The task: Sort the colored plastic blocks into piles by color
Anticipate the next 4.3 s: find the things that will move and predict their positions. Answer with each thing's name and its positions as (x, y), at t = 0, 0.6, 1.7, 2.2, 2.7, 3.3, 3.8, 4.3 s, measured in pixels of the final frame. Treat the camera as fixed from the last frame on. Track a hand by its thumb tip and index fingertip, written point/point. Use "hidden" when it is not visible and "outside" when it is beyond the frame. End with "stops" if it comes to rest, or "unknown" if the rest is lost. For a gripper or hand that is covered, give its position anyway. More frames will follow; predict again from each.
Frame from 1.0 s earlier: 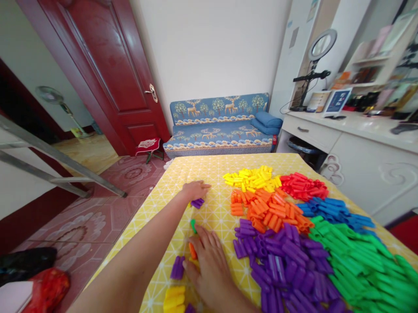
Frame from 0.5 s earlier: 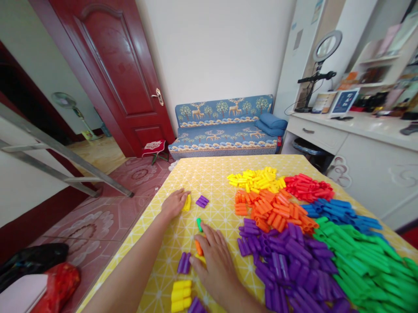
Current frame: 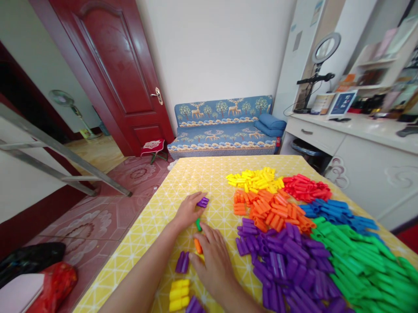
purple three-tube block: (203, 203) (207, 222) (272, 221) (276, 231) hidden hidden hidden hidden
yellow three-tube block: (188, 217) (194, 247) (194, 247) (194, 247) (194, 247) (194, 247) (194, 247) (187, 242)
small green block: (199, 224) hidden (200, 235) (199, 234) hidden hidden hidden (208, 229)
orange three-tube block: (198, 246) (198, 246) (198, 246) (198, 246) (202, 259) (269, 201) (273, 203) hidden
left hand: (202, 208)/(207, 195) (204, 219)/(206, 227) (200, 221)/(204, 231) (209, 241)/(210, 236) (206, 230)/(207, 234) (206, 229)/(206, 234) (205, 229)/(206, 234) (189, 213)/(201, 218)
right hand: (196, 255)/(192, 240) (212, 240)/(213, 218) (263, 227)/(269, 212) (267, 230)/(273, 220) (213, 260)/(204, 245) (265, 199)/(272, 191) (272, 200)/(275, 195) (206, 265)/(200, 249)

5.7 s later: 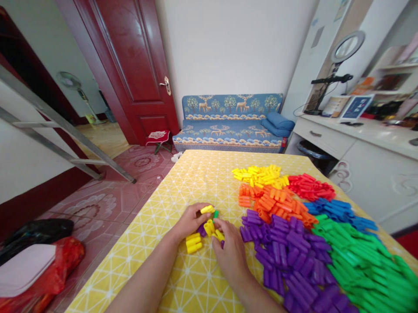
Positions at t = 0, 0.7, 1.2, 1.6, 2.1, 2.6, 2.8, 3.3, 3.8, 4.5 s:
small green block: (216, 215) (216, 215) (216, 215) (216, 215) (216, 215) (216, 215) (216, 214) (223, 220) (379, 241) hidden
small yellow block: (209, 228) (196, 255) (257, 176) (266, 165) hidden hidden hidden hidden hidden hidden
right hand: (219, 238)/(213, 222) (193, 261)/(189, 250) (256, 177)/(254, 173) (268, 166)/(267, 163) (266, 172)/(265, 173) (223, 227)/(207, 216) (220, 223)/(209, 217) (227, 223)/(223, 220) (382, 247)/(376, 237) (317, 232)/(308, 224)

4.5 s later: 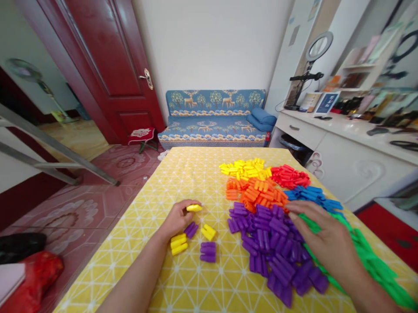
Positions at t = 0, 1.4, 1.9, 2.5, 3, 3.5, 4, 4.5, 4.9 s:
yellow three-tube block: (194, 208) (269, 212) (269, 177) (255, 163) hidden hidden hidden hidden hidden
yellow two-tube block: (208, 232) (208, 232) (208, 232) (208, 232) (208, 232) (208, 232) (208, 232) (210, 227) (227, 189)
right hand: (293, 216)/(285, 210) (266, 218)/(269, 206) (267, 182)/(272, 176) (251, 164)/(254, 161) (253, 163)/(253, 156) (210, 235)/(196, 234) (214, 237)/(201, 228) (216, 233)/(206, 223) (227, 194)/(225, 185)

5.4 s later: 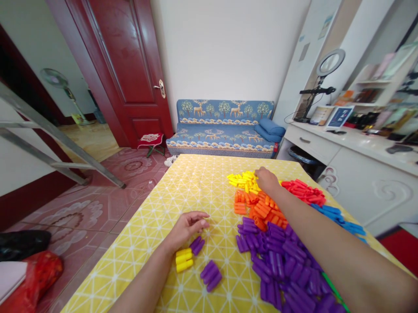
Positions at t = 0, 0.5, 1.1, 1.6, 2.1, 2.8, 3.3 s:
purple two-tube block: (197, 245) (197, 245) (200, 243) (212, 255) (231, 251) (295, 238) hidden
purple three-tube block: (211, 275) (211, 275) (220, 254) (222, 263) (246, 266) (314, 255) hidden
left hand: (207, 222)/(209, 217) (205, 222)/(208, 217) (199, 253)/(208, 243) (223, 251)/(224, 228) (210, 227)/(215, 221) stops
right hand: (259, 179)/(256, 177) (215, 251)/(209, 232) (218, 259)/(213, 245) (211, 265)/(210, 237) (232, 257)/(227, 244) (294, 241)/(294, 230) outside/(215, 293)

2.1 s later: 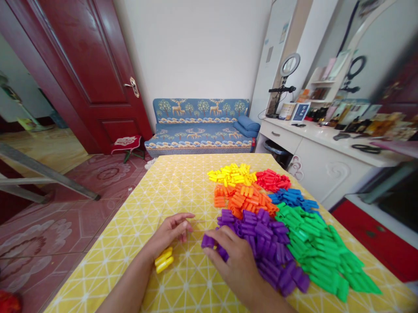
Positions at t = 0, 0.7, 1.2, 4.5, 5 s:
purple two-tube block: (208, 242) (263, 219) hidden hidden hidden
purple three-tube block: (222, 252) (277, 231) hidden hidden hidden
right hand: (210, 247)/(205, 236) (262, 222)/(262, 212) outside/(196, 284) (177, 258)/(168, 254) (176, 258)/(168, 254)

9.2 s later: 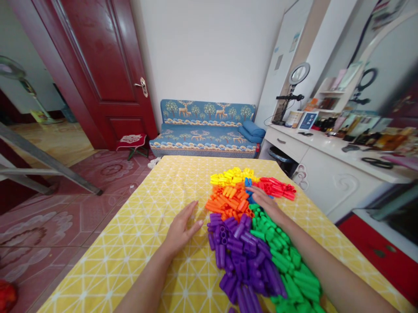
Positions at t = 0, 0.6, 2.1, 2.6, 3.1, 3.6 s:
pile of purple blocks: (242, 256) (226, 275) (214, 279) stops
pile of green blocks: (284, 261) (286, 253) (208, 222) (219, 236) stops
pile of blue blocks: (250, 191) (235, 208) (248, 200) (248, 200) (252, 214) hidden
pile of orange blocks: (229, 202) (202, 204) (196, 190) stops
pile of red blocks: (277, 188) (277, 188) (277, 188) (277, 188) (250, 193) (190, 198)
left hand: (200, 222)/(197, 202) (189, 214)/(192, 202) (196, 216)/(195, 201) (173, 207)/(172, 202) (187, 207)/(185, 196) (180, 208)/(184, 197)
right hand: (253, 196)/(247, 189) (229, 260)/(220, 227) (208, 236)/(205, 198) (287, 174)/(286, 176) (249, 187)/(248, 183) (189, 206)/(194, 185)

